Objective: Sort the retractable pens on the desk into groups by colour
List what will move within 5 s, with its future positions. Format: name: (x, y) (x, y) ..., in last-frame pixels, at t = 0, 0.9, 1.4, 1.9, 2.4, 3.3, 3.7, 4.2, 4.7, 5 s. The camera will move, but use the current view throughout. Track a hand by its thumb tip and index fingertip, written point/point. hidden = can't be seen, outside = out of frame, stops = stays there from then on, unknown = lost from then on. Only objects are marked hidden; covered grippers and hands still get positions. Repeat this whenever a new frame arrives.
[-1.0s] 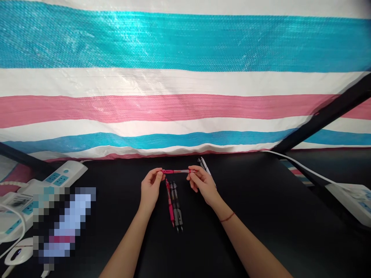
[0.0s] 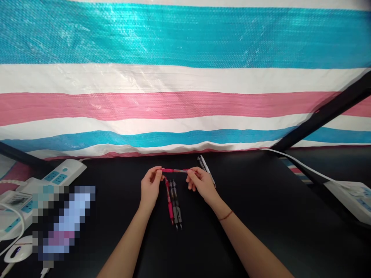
red retractable pen: (176, 171) (172, 168) (164, 171) (166, 171) (171, 169) (175, 171) stops
left hand: (163, 169)/(162, 168) (154, 167)/(155, 168) (151, 166)/(152, 169) (152, 166)/(153, 169) (152, 167)/(152, 168) (160, 169)/(159, 167) stops
right hand: (187, 170)/(187, 174) (195, 168)/(194, 167) (199, 170)/(198, 169) (198, 170)/(197, 168) (195, 170)/(197, 167) (190, 174)/(190, 169) (190, 173)/(191, 169) (190, 170)/(189, 174) (190, 171)/(189, 169) (189, 173)/(189, 166)

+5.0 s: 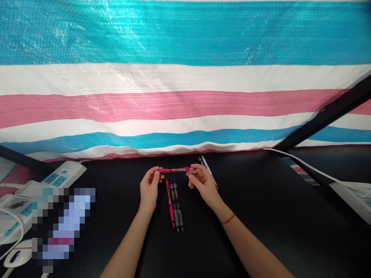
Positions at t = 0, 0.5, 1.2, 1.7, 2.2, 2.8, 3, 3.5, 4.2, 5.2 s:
red retractable pen: (175, 170) (174, 173) (175, 172) (175, 171) (177, 174) (179, 172) (180, 173) (201, 183) (196, 184) (195, 188)
left hand: (160, 169)/(159, 168) (160, 170)/(159, 168) (160, 170)/(159, 168) (159, 169)/(159, 168) (161, 170)/(160, 169) (163, 171)/(163, 171) (164, 172)/(164, 172) (191, 199)/(195, 192) (196, 199)/(198, 192) (195, 196)/(198, 191)
right hand: (190, 175)/(191, 167) (189, 173)/(188, 175) (189, 174)/(188, 175) (189, 175)/(188, 168) (190, 174)/(190, 180) (194, 172)/(193, 168) (196, 172)/(196, 172) (211, 169)/(215, 164) (200, 173)/(202, 164) (197, 174)/(199, 167)

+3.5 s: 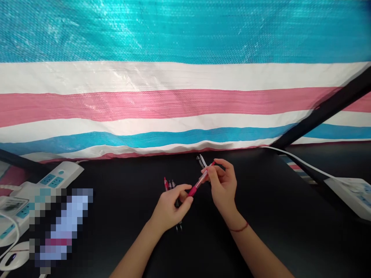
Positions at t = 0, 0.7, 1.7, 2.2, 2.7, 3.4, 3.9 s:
red retractable pen: (199, 181) (195, 182) (194, 186) (194, 187) (192, 186) (174, 172) (214, 163)
left hand: (189, 198)/(193, 191) (194, 197)/(197, 191) (193, 195)/(196, 190) (193, 196)/(196, 191) (191, 195)/(195, 190) (179, 181)/(177, 181) (175, 186)/(173, 177)
right hand: (209, 167)/(213, 162) (198, 172)/(200, 162) (195, 173)/(197, 166) (195, 172)/(197, 166) (194, 172)/(195, 165) (181, 188)/(177, 188) (219, 170)/(222, 178)

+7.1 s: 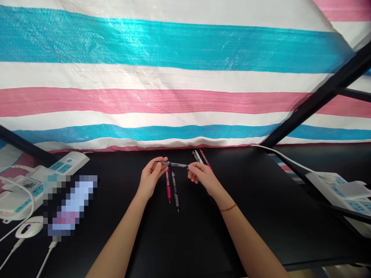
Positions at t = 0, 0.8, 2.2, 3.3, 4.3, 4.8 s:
left hand: (161, 163)/(163, 159) (159, 157)/(159, 159) (168, 166)/(169, 165) (166, 164)/(167, 165) (160, 159)/(161, 162) (160, 158)/(162, 162)
right hand: (187, 166)/(188, 171) (185, 169)/(180, 168) (194, 162)/(193, 162) (194, 160)/(193, 165) (204, 156)/(204, 157) (204, 159)/(202, 158)

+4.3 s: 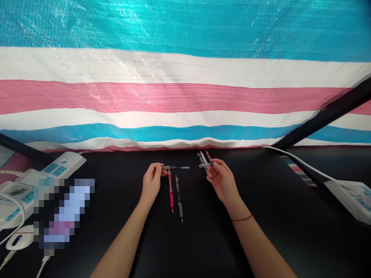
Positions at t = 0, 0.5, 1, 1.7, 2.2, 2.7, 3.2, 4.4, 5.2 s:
grey and black retractable pen: (176, 168) (176, 168) (176, 168) (183, 167) (185, 168) (185, 170) (185, 170) (186, 171) (187, 172)
left hand: (161, 164)/(163, 166) (162, 164)/(164, 167) (162, 164)/(164, 167) (162, 164)/(164, 166) (169, 168)/(168, 168) (169, 169)/(171, 168) (169, 168)/(171, 167) (169, 169)/(171, 168) (171, 174)/(176, 172)
right hand: (213, 163)/(212, 162) (212, 165)/(209, 164) (212, 167)/(209, 165) (212, 165)/(211, 164) (202, 169)/(200, 166) (199, 168)/(199, 176) (201, 171)/(201, 166) (199, 173)/(198, 168) (201, 167)/(199, 171)

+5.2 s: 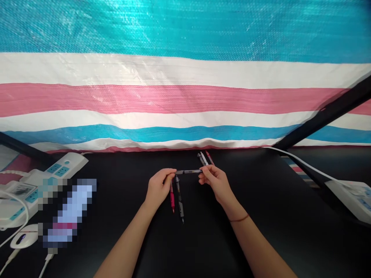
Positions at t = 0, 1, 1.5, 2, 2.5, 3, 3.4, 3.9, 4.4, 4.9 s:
grey and black retractable pen: (188, 171) (199, 179) (204, 187) (205, 189) (204, 187) (205, 192) (203, 189) (202, 185) (200, 181) (227, 160)
left hand: (172, 174)/(177, 172) (193, 192)/(197, 181) (205, 200)/(204, 190) (206, 202)/(205, 192) (206, 203)/(205, 193) (205, 203)/(205, 194) (201, 200)/(203, 192) (200, 198)/(201, 190) (198, 195)/(199, 187) (184, 191)/(180, 193)
right hand: (202, 167)/(200, 171) (209, 168)/(211, 157) (206, 171)/(206, 164) (206, 172)/(207, 167) (206, 172)/(207, 164) (205, 173)/(206, 168) (206, 173)/(206, 166) (205, 172)/(205, 165) (206, 172)/(205, 158) (224, 161)/(222, 163)

